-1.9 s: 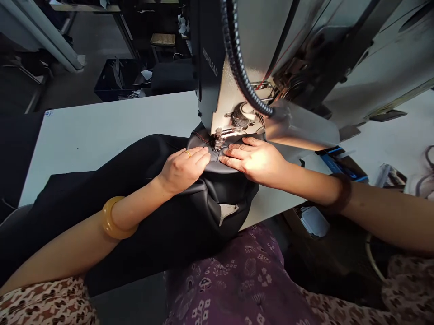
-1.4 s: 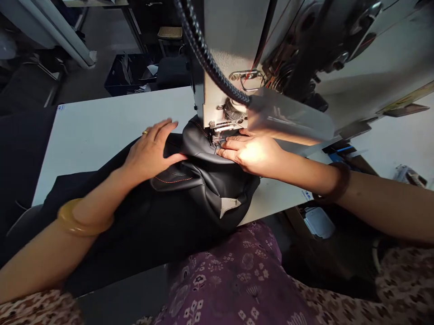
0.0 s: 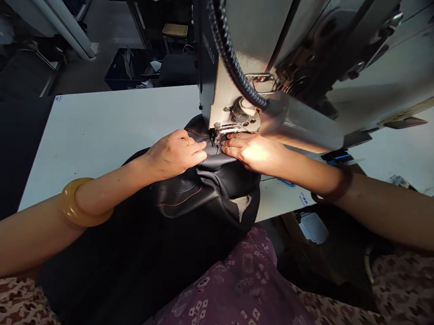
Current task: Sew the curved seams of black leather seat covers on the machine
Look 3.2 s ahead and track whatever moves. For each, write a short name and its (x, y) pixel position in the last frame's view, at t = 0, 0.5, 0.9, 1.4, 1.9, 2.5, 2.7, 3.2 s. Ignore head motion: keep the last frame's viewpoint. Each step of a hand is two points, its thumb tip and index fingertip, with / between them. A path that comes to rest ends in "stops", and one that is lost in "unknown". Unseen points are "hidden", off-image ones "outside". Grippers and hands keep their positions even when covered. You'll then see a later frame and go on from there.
black leather seat cover: (173, 221) (168, 220) (174, 222) (184, 224) (174, 230) (180, 220) (179, 225) (169, 227)
right hand: (232, 151)/(216, 147) (220, 175)/(220, 161) (227, 165)/(220, 159) (229, 155)/(218, 147) (229, 165)/(222, 160) (239, 152)/(224, 151) (236, 153)/(223, 150) (260, 228)/(260, 232)

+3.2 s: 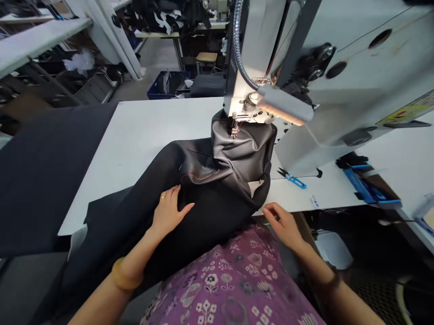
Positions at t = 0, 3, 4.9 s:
black leather seat cover: (186, 199) (211, 187) (208, 188)
left hand: (188, 197)/(181, 185) (242, 157)/(233, 151) (241, 159)/(231, 153)

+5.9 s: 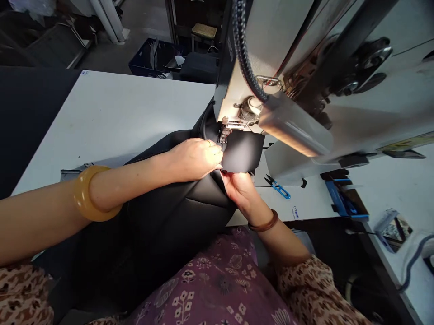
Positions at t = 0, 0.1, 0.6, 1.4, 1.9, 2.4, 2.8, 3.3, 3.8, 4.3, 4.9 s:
black leather seat cover: (180, 208) (180, 208) (173, 210) (174, 205) (169, 201) (167, 197) stops
right hand: (224, 159)/(227, 155) (224, 163)/(227, 158) (222, 165)/(223, 163) (224, 158)/(220, 158) (226, 164)/(220, 159) (230, 156)/(224, 152) (231, 153)/(224, 150) (230, 151)/(223, 146) (231, 151)/(224, 147) stops

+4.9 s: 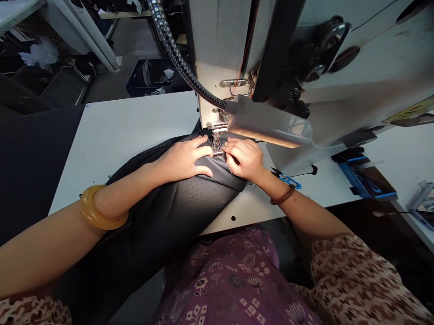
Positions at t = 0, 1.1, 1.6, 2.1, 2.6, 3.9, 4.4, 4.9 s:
black leather seat cover: (170, 206) (165, 194) (146, 135) (159, 134) (143, 142) (212, 166) stops
left hand: (211, 173)/(209, 157) (205, 220)/(224, 203) (154, 146)/(173, 140) (190, 180)/(198, 168) (206, 203)/(204, 211) (210, 151)/(209, 156) (208, 177)/(213, 163) (206, 168)/(217, 158)
right hand: (227, 153)/(221, 151) (226, 153)/(219, 149) (236, 157)/(224, 156) (221, 163)/(236, 160) (198, 176)/(214, 172) (231, 168)/(231, 161) (225, 168)/(226, 168) (224, 164)/(225, 167)

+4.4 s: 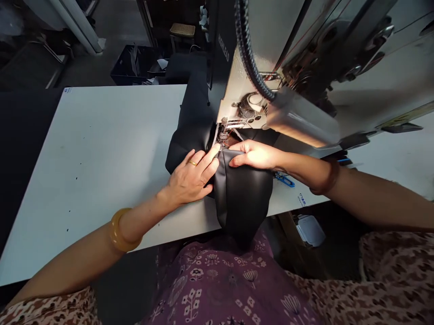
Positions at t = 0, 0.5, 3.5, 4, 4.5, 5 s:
black leather seat cover: (220, 167) (219, 164) (224, 166) (224, 166) (224, 165) (223, 159)
left hand: (212, 174)/(218, 160) (211, 164)/(223, 155) (206, 160)/(221, 150) (208, 159)/(221, 148) (210, 159)/(221, 149) (222, 164)/(229, 152)
right hand: (232, 165)/(234, 165) (230, 162)/(230, 164) (229, 136)/(226, 133) (228, 137)/(227, 132) (227, 140)/(225, 134) (225, 175)/(220, 167)

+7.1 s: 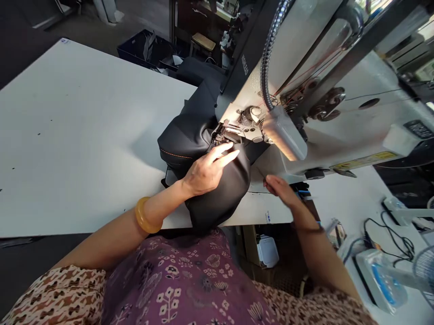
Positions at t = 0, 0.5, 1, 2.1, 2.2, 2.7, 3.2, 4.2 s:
black leather seat cover: (205, 162) (206, 166) (206, 162) (205, 177) (207, 176) (208, 169) (207, 169) (206, 160)
left hand: (221, 162)/(234, 154) (205, 197)/(205, 185) (200, 193)/(198, 190) (185, 164)/(205, 165) (184, 166)/(205, 166) (190, 156)/(206, 157) (186, 163)/(206, 166) (195, 175)/(205, 171)
right hand: (264, 175)/(262, 186) (256, 179)/(244, 171) (230, 167)/(231, 171) unknown

